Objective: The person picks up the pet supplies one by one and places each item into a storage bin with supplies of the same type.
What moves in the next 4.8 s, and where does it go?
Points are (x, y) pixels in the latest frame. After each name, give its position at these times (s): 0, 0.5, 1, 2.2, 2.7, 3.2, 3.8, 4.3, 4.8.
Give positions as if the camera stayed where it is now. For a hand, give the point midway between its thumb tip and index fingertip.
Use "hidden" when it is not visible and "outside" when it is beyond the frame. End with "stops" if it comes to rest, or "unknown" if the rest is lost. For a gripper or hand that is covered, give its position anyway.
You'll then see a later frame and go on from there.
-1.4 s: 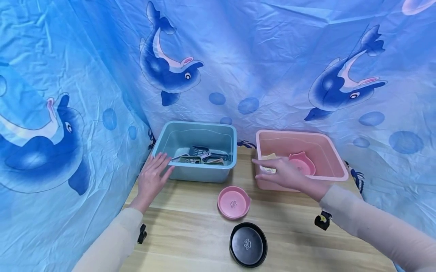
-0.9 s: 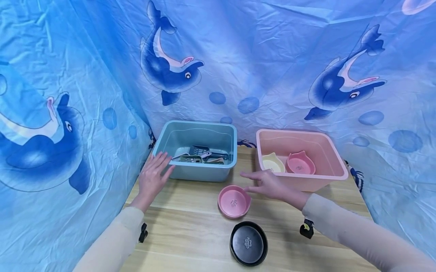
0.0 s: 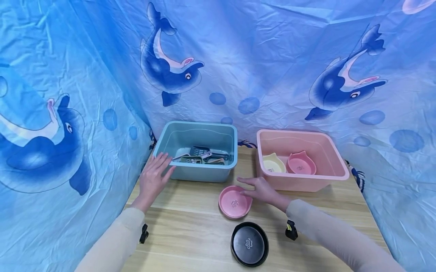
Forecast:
pink cat-ear pet bowl: (235, 202) (235, 202) (235, 202) (235, 203) (236, 204) (235, 200) (253, 184) (282, 152) (282, 151)
right hand: (236, 188) (232, 189) (229, 189) (229, 189) (230, 189) (231, 184) (253, 164) (284, 133) (282, 137)

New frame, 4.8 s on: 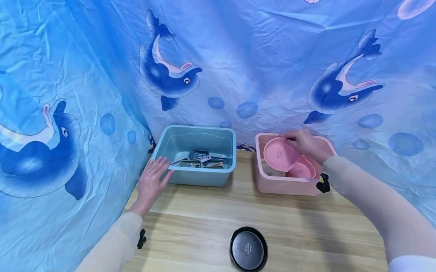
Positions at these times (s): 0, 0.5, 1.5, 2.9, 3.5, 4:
pink cat-ear pet bowl: (281, 155) (277, 163) stops
right hand: (280, 140) (275, 149) (273, 153) (262, 188) (251, 209) (248, 219)

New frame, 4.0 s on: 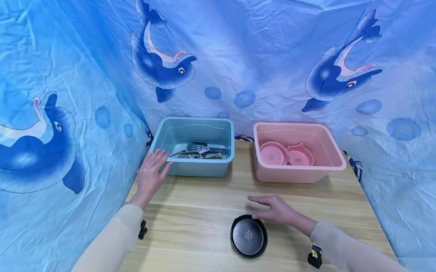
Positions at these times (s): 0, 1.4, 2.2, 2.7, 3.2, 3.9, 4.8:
black cat-ear pet bowl: (249, 236) (249, 236) (249, 236) (249, 236) (249, 235) (250, 236) (257, 222)
right hand: (247, 209) (253, 211) (255, 216) (256, 223) (254, 224) (255, 224) (261, 208)

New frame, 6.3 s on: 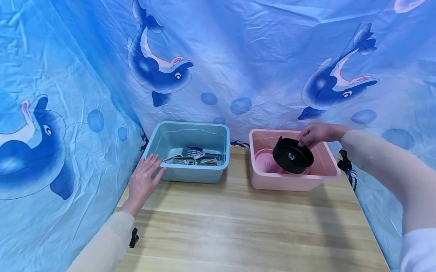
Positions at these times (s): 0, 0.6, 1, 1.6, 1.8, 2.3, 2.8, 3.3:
black cat-ear pet bowl: (293, 156) (293, 160) (294, 164) (296, 165) stops
right hand: (296, 144) (298, 152) (298, 156) (301, 157) (302, 154) (303, 149) (298, 156) (299, 162)

